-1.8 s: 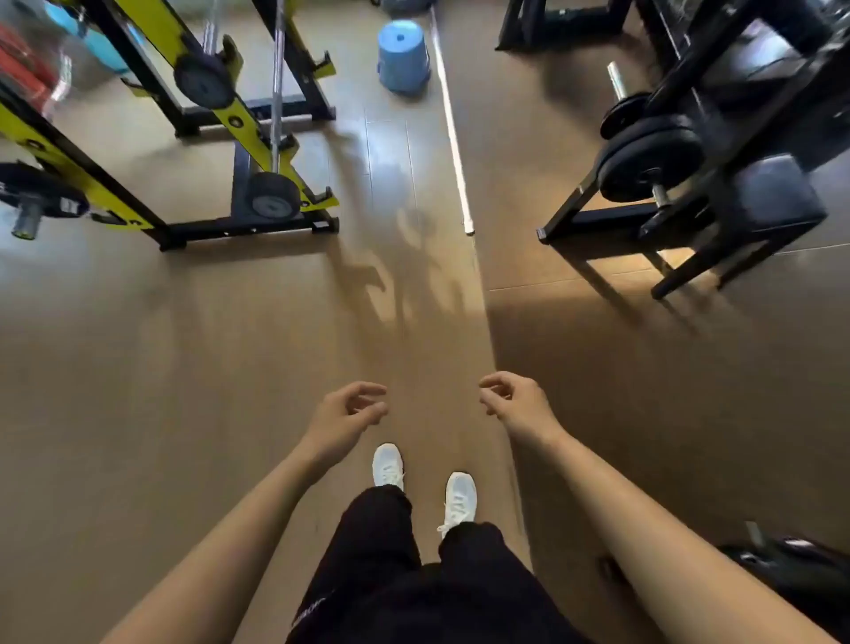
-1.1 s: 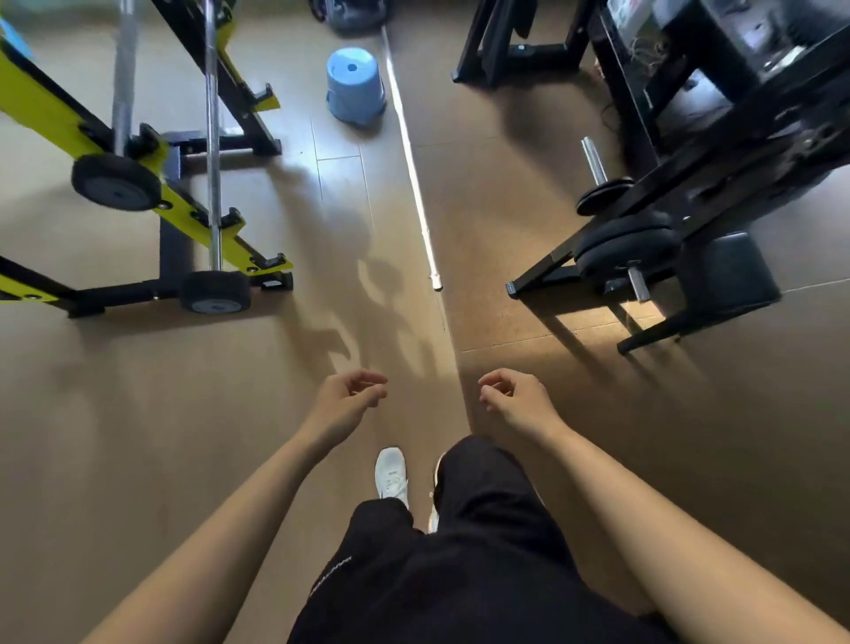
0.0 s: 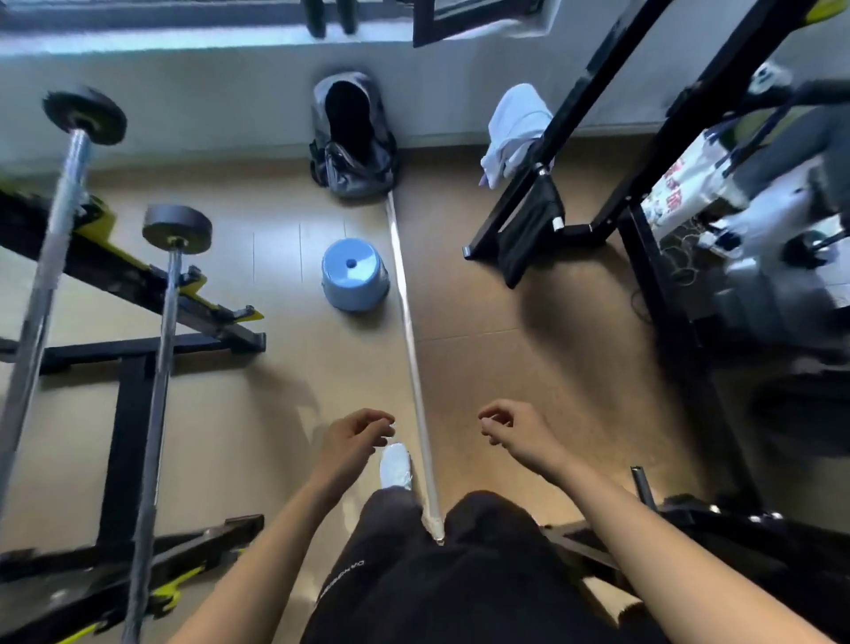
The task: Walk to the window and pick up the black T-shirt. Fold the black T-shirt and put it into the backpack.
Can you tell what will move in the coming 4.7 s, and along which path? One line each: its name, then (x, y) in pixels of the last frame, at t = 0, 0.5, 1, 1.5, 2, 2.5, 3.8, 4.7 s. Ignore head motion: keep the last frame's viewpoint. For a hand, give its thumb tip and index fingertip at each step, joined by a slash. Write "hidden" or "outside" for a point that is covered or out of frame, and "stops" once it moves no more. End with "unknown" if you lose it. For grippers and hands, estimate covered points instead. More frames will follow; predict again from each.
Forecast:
black T-shirt with eagle print: (531, 228) (531, 228) (531, 228) (531, 228) (531, 228) (539, 231) (352, 78) (403, 120)
left hand: (386, 427)/(395, 425) (434, 202)/(442, 205) (436, 95)/(446, 94) (435, 68)/(437, 74) (476, 163)/(478, 167) (541, 188)/(531, 190) (355, 37)/(349, 23) (394, 101)/(395, 96)
right hand: (485, 421)/(479, 419) (502, 229)/(497, 230) (497, 110)/(493, 110) (460, 110)/(458, 109) (486, 194)/(485, 194) (547, 204)/(547, 208) (375, 12)/(367, 39) (398, 62)/(392, 58)

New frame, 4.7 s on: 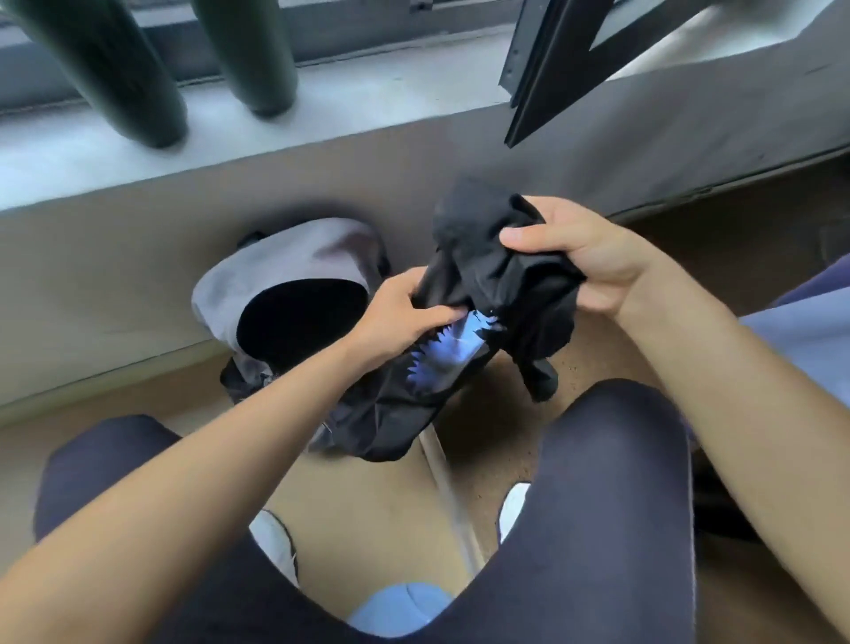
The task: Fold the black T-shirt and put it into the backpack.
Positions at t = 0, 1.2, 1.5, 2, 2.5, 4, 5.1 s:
black T-shirt with eagle print: (465, 319) (357, 366) (370, 382) (397, 390) (396, 379) (444, 342) (398, 340)
left hand: (457, 311)/(455, 294) (14, 233)/outside (29, 243)/outside (192, 221)/(151, 204) (364, 377)/(354, 301) (330, 248)/(342, 272) (254, 248)/(283, 232)
right hand: (499, 243)/(470, 227) (518, 201)/(499, 216) (601, 174)/(571, 202) (599, 239)/(593, 203) (401, 247)/(377, 261) (736, 136)/(687, 166) (579, 268)/(576, 265)

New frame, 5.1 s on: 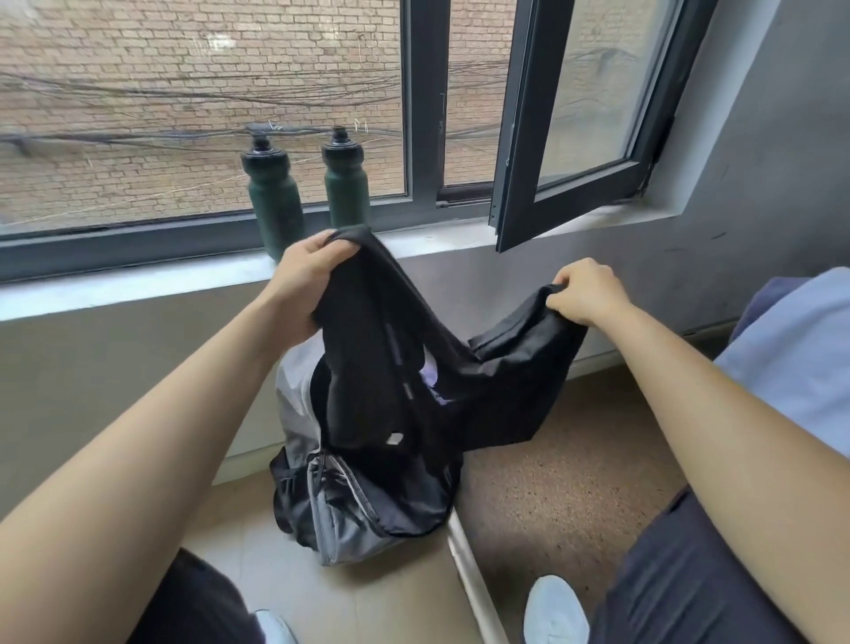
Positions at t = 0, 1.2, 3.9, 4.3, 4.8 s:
black T-shirt with eagle print: (432, 365) (424, 438) (364, 425) (374, 468) (374, 454)
left hand: (360, 243)/(373, 243) (439, 260)/(462, 252) (19, 134)/(15, 142) (181, 294)/(192, 310) (252, 334)/(253, 363)
right hand: (555, 301)/(554, 302) (467, 258)/(468, 218) (535, 97)/(499, 130) (469, 279)/(465, 293) (443, 308)/(451, 317)

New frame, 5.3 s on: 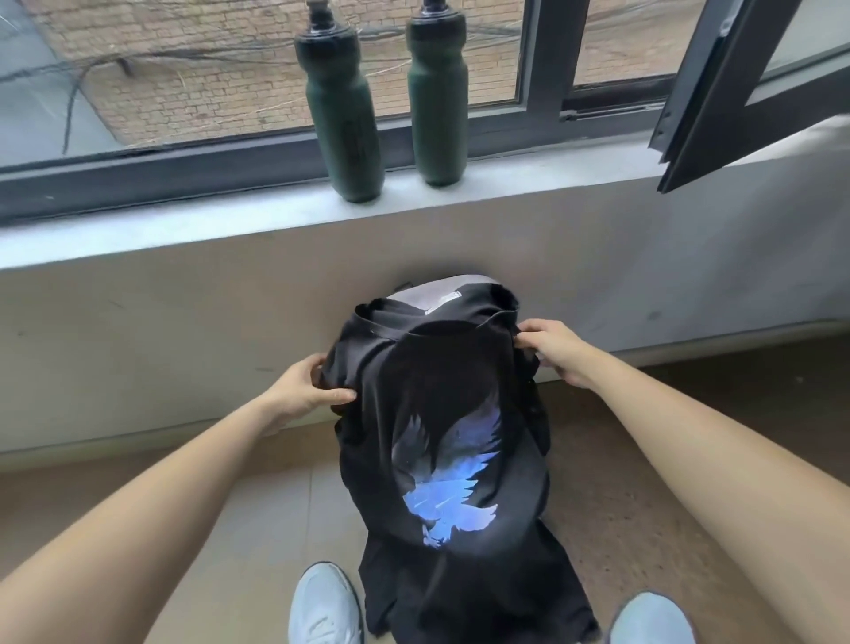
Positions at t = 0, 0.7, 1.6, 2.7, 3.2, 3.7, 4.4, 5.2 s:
black T-shirt with eagle print: (449, 471) (452, 474) (468, 465) (479, 458) (476, 464) (485, 457) (481, 457) (460, 481)
left hand: (354, 402)/(341, 375) (328, 342)/(333, 367) (389, 372)/(383, 326) (584, 334)/(564, 320) (502, 334)/(499, 349) (588, 341)/(548, 305) (481, 323)/(486, 324) (391, 398)/(387, 393)
right hand: (515, 344)/(509, 343) (556, 304)/(570, 320) (591, 334)/(566, 324) (554, 306)/(568, 309) (567, 311)/(585, 308) (562, 290)/(616, 286) (571, 285)/(596, 281) (565, 291)/(544, 308)

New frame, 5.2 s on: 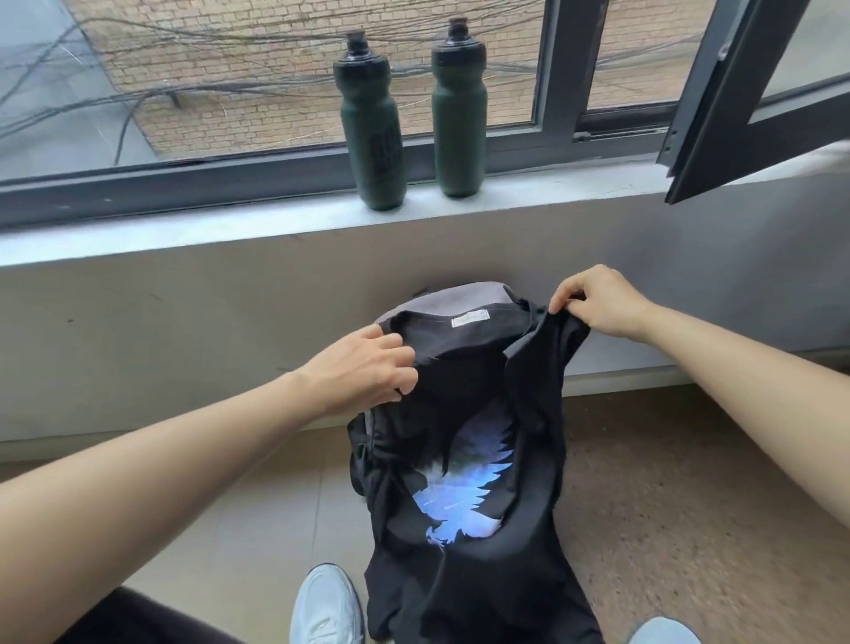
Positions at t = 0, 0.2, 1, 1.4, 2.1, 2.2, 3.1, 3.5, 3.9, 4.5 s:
black T-shirt with eagle print: (467, 478) (467, 477) (470, 473) (472, 472) (488, 482) (506, 475) (620, 455) (656, 464) (734, 413) (696, 391)
left hand: (404, 393)/(400, 388) (410, 347)/(404, 352) (400, 317)/(383, 305) (415, 361)/(371, 323) (420, 284)/(416, 305) (431, 258)/(423, 279) (732, 205)/(700, 229) (745, 169)/(786, 192) (711, 318)/(624, 253) (717, 128)/(701, 156)
right hand: (577, 299)/(555, 314) (577, 300)/(553, 315) (566, 321)/(554, 320) (563, 328)/(562, 297) (598, 296)/(637, 315) (630, 269)/(651, 295) (736, 190)/(712, 213) (721, 218)/(723, 203) (798, 210)/(762, 201) (812, 207)/(783, 243)

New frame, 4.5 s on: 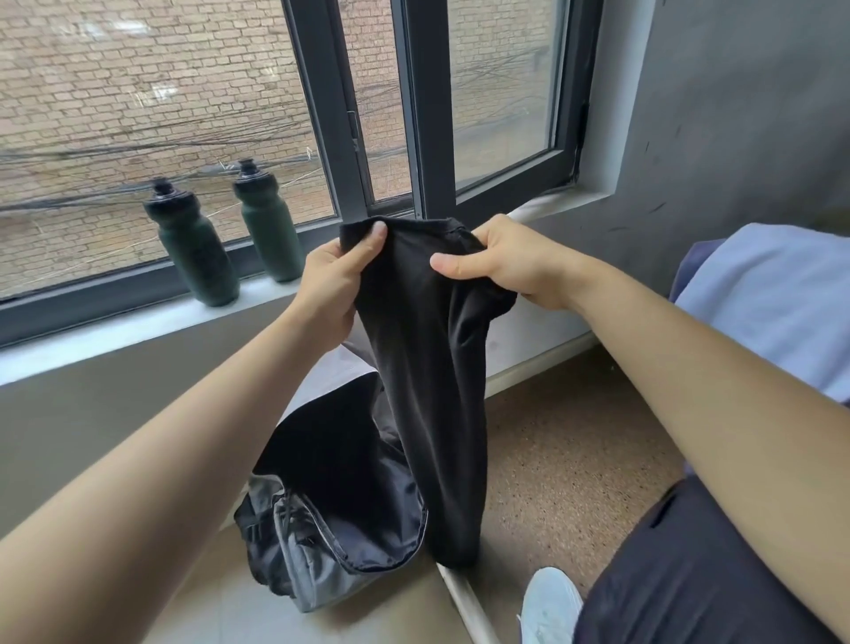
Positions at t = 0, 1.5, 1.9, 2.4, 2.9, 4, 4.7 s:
black T-shirt with eagle print: (432, 378) (407, 440) (340, 420) (393, 410) (403, 404) (401, 428) (379, 395)
left hand: (387, 228)/(396, 241) (314, 323)/(365, 312) (280, 318)/(320, 313) (319, 319)/(319, 340) (344, 363)/(338, 322) (368, 342)/(326, 347) (328, 352)/(316, 329)
right hand: (436, 264)/(441, 283) (439, 342)/(445, 360) (392, 320)/(350, 334) (412, 296)/(404, 305) (443, 316)/(446, 311) (434, 320)/(435, 321) (431, 313)/(430, 306)

